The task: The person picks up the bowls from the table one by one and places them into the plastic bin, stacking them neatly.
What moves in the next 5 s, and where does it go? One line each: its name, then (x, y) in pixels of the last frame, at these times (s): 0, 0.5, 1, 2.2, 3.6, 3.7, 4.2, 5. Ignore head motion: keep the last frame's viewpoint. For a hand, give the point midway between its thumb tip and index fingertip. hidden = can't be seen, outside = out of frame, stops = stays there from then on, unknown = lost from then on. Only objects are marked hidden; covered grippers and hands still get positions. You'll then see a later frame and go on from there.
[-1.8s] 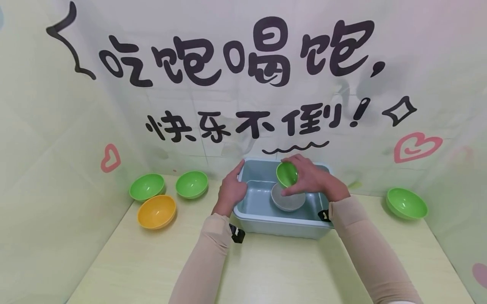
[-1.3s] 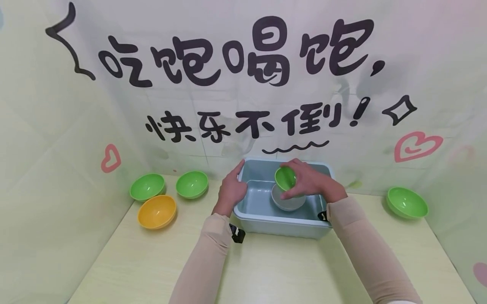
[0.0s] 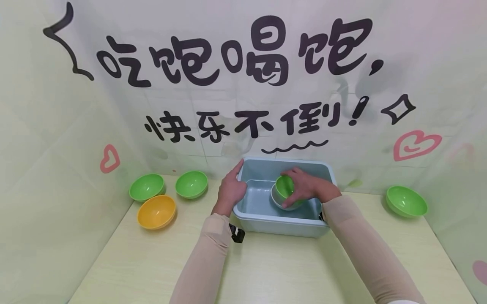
green plastic bowl: (288, 187) (288, 190) (292, 193) (295, 194) stops
right hand: (275, 190) (276, 192) (278, 193) (285, 192) (287, 171) (288, 170) (304, 161) (339, 159)

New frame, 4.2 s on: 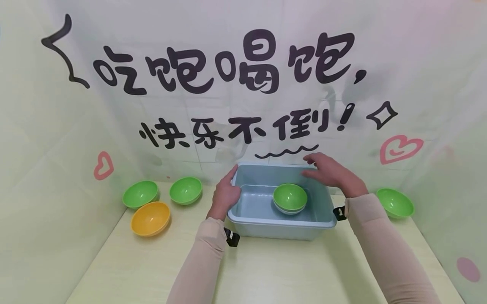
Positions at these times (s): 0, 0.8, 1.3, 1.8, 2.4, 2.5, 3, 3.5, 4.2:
right hand: (296, 165) (329, 163) (348, 166) (369, 175) (377, 184) (379, 186) (379, 193) (385, 197) (388, 204)

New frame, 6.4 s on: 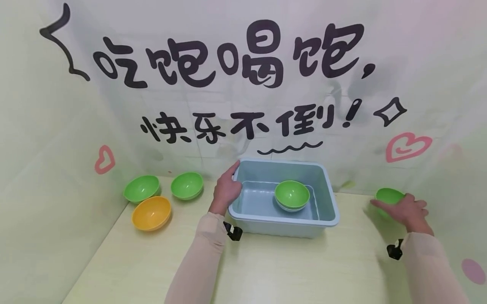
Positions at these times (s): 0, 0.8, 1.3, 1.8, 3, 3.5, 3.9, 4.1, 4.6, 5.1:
green plastic bowl: (392, 202) (374, 170) (354, 159) (336, 155) (303, 165) (297, 168) (295, 172) (294, 178) (293, 183) (292, 187)
right hand: (385, 198) (365, 168) (344, 157) (326, 153) (294, 164) (288, 168) (286, 173) (285, 178) (283, 184) (283, 188)

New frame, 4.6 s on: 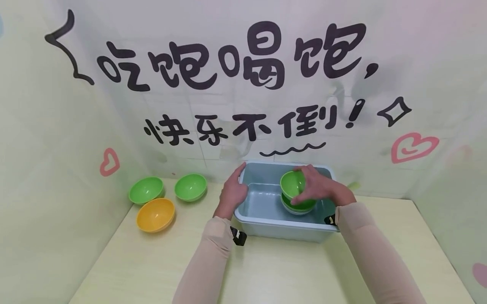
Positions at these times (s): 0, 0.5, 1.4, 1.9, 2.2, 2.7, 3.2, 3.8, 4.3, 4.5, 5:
green plastic bowl: (295, 185) (295, 189) (297, 194) stops
left hand: (237, 174) (237, 173) (237, 173) (237, 173) (237, 173) (236, 173) (237, 173) (239, 175) (231, 168) (222, 166) (200, 174)
right hand: (286, 185) (286, 189) (289, 194) (290, 195) (291, 196) (289, 195) (289, 196) (287, 190) (288, 180) (290, 176) (302, 166)

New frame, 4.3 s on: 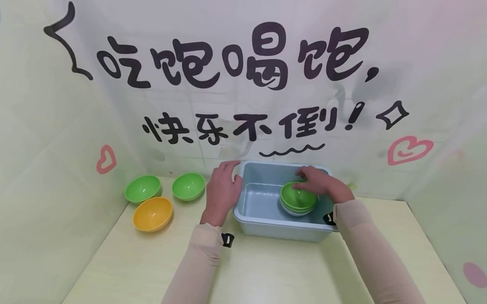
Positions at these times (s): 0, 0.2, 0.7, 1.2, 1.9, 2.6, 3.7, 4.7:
left hand: (231, 168) (223, 165) (200, 173) (180, 190) (160, 194) (156, 202) (159, 211) (156, 211)
right hand: (287, 181) (289, 177) (301, 167) (321, 171) (321, 177) stops

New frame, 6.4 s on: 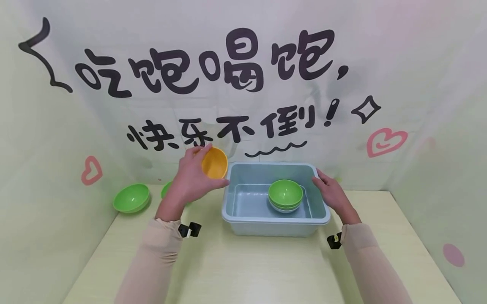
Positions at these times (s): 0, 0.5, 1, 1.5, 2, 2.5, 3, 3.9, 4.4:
orange plastic bowl: (213, 164) (243, 158) (268, 159) (277, 162) (286, 165) (289, 171) (293, 177) (290, 187) (289, 190)
left hand: (213, 161) (243, 157) (268, 159) (278, 164) (287, 168) (289, 173) (293, 179) (289, 189) (287, 192)

